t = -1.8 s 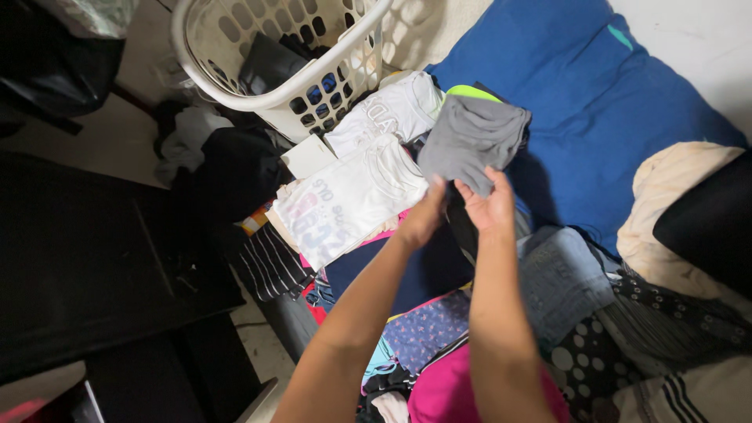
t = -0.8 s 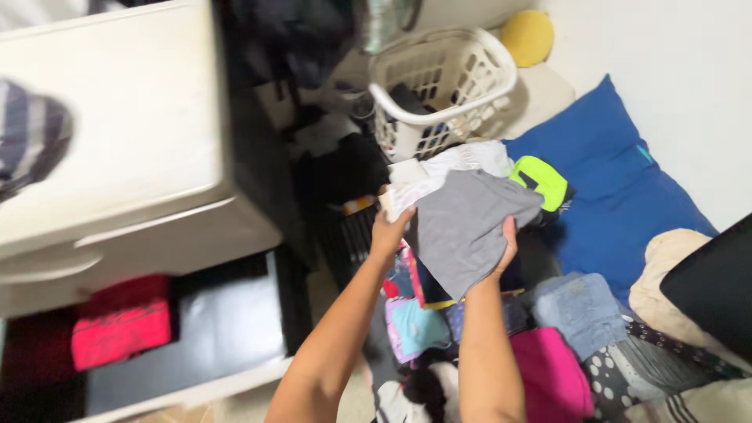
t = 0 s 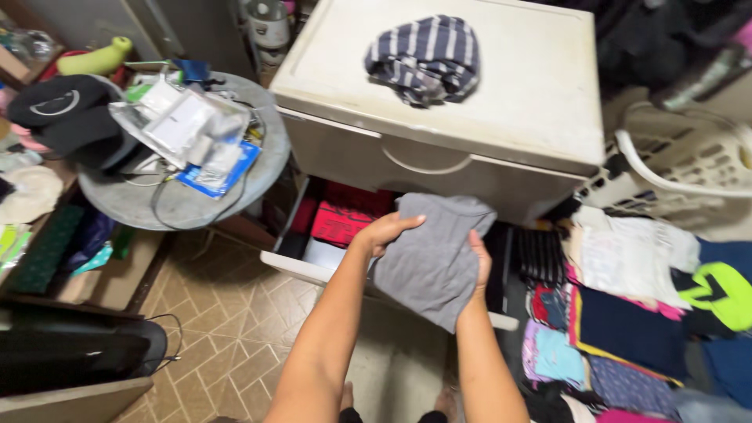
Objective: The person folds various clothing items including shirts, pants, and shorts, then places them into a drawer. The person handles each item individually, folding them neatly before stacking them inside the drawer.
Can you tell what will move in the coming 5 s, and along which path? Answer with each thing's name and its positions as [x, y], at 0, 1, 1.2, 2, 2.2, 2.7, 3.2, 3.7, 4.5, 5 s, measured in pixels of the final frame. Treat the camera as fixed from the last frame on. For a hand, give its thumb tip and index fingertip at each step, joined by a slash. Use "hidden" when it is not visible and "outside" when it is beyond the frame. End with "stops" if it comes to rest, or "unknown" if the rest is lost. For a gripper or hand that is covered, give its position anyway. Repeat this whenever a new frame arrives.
gray folded shirt: [432, 258] [361, 233] [357, 229] [337, 226] [332, 222] [354, 222] stops
left hand: [423, 220]/[427, 218] [335, 210]/[326, 207] [331, 211]/[317, 201] [353, 234]/[353, 213] [366, 226]/[361, 211] [469, 247]/[465, 238] [613, 280]/[609, 268] [688, 309]/[681, 300] [690, 316]/[681, 305] [689, 318]/[678, 309]
right hand: [473, 231]/[442, 222] [385, 191]/[378, 191] [382, 189]/[377, 189] [381, 201]/[385, 201] [388, 214]/[388, 220] [471, 218]/[460, 219] [621, 259]/[608, 253] [689, 304]/[679, 294] [666, 324]/[663, 319] [667, 314]/[671, 323]

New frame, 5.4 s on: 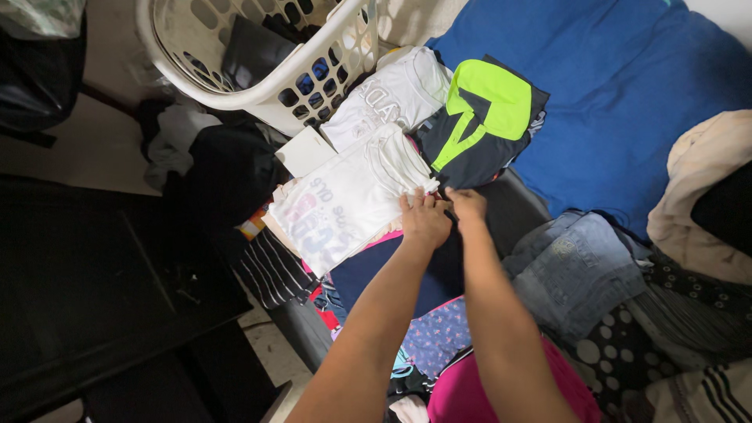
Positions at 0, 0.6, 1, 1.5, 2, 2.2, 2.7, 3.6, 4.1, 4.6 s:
dark shirt with neon green collar: [483, 125] [487, 121] [457, 147] [407, 209] [295, 356] outside outside outside outside outside
left hand: [443, 212]/[440, 201] [446, 218]/[444, 202] [388, 170]/[424, 175] [369, 207]/[378, 206] [199, 378]/[233, 359] outside outside outside outside outside
right hand: [448, 188]/[451, 193] [461, 170]/[468, 171] [473, 147]/[472, 135] [428, 242]/[405, 245] [383, 334]/[353, 288] [292, 394]/[237, 347] outside [28, 369]/[38, 364] [40, 397]/[57, 373] [44, 395]/[57, 371]

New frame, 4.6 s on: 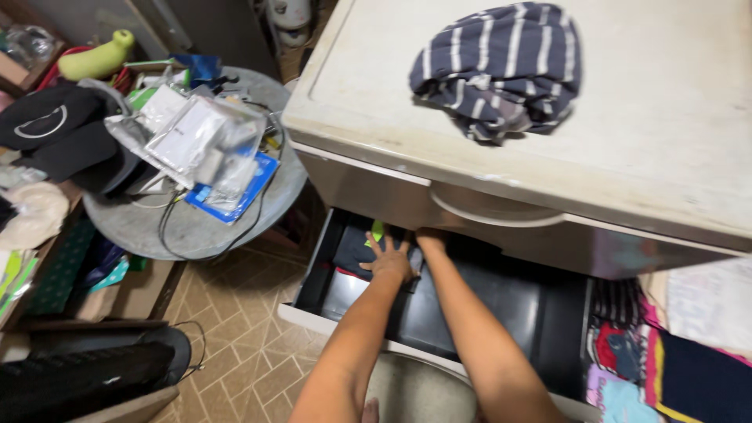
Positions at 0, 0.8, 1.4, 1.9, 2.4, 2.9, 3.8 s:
dark shirt with neon green collar: [369, 249] [397, 248] [397, 248] hidden hidden hidden hidden
left hand: [422, 275]/[409, 235] [585, 323]/[575, 294] outside outside outside outside outside
right hand: [416, 212]/[423, 204] [579, 266]/[557, 270] outside outside outside outside outside

